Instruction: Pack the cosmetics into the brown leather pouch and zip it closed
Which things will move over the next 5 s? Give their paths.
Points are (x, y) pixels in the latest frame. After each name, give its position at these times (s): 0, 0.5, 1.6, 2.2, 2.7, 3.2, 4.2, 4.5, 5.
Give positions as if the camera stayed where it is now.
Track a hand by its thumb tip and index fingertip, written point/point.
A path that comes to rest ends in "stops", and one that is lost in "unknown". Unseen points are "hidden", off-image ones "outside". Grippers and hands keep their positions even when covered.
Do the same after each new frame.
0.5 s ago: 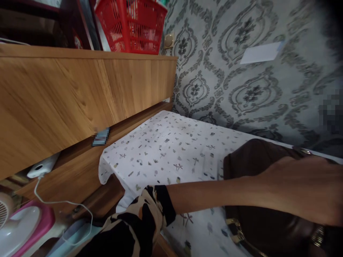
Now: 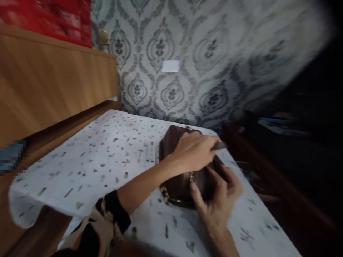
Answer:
brown leather pouch: (188, 170) (191, 170) (193, 170) (199, 163) (199, 164) (194, 162) stops
left hand: (217, 149)/(215, 147) (219, 148)/(217, 153) (203, 153)/(190, 151) (211, 195)/(217, 190) (194, 199)/(208, 195) (192, 197)/(207, 194) (196, 201)/(206, 200) (194, 199)/(208, 193) (194, 200)/(207, 195)
right hand: (190, 181)/(205, 167) (193, 180)/(208, 167) (192, 182)/(205, 169) (230, 152)/(215, 153) (243, 155)/(231, 148) (238, 168)/(231, 161) (207, 184)/(200, 188) (232, 183)/(229, 183) (236, 186)/(223, 182)

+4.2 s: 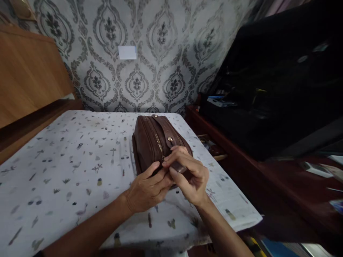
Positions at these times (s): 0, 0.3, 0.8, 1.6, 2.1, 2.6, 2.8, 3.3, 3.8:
left hand: (168, 183)/(176, 178) (166, 182)/(177, 172) (166, 183)/(177, 174) (164, 191)/(170, 183) (164, 191)/(172, 179) (165, 190)/(173, 177) (165, 191)/(173, 178) (163, 196)/(171, 183) (167, 208)/(169, 203)
right hand: (172, 165)/(166, 172) (191, 157)/(189, 158) (194, 159)/(185, 158) (168, 166)/(166, 178) (192, 172)/(189, 165) (198, 169)/(189, 169) (195, 178)/(187, 175) (180, 187)/(175, 186) (166, 185)/(161, 187)

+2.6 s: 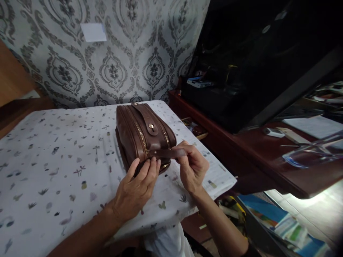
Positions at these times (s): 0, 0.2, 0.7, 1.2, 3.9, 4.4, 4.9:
left hand: (151, 177)/(159, 163) (151, 178)/(158, 164) (151, 183)/(157, 169) (155, 193)/(157, 188) unknown
right hand: (179, 151)/(171, 152) (177, 160)/(170, 158) (165, 171)/(160, 171) (150, 173)/(145, 176) unknown

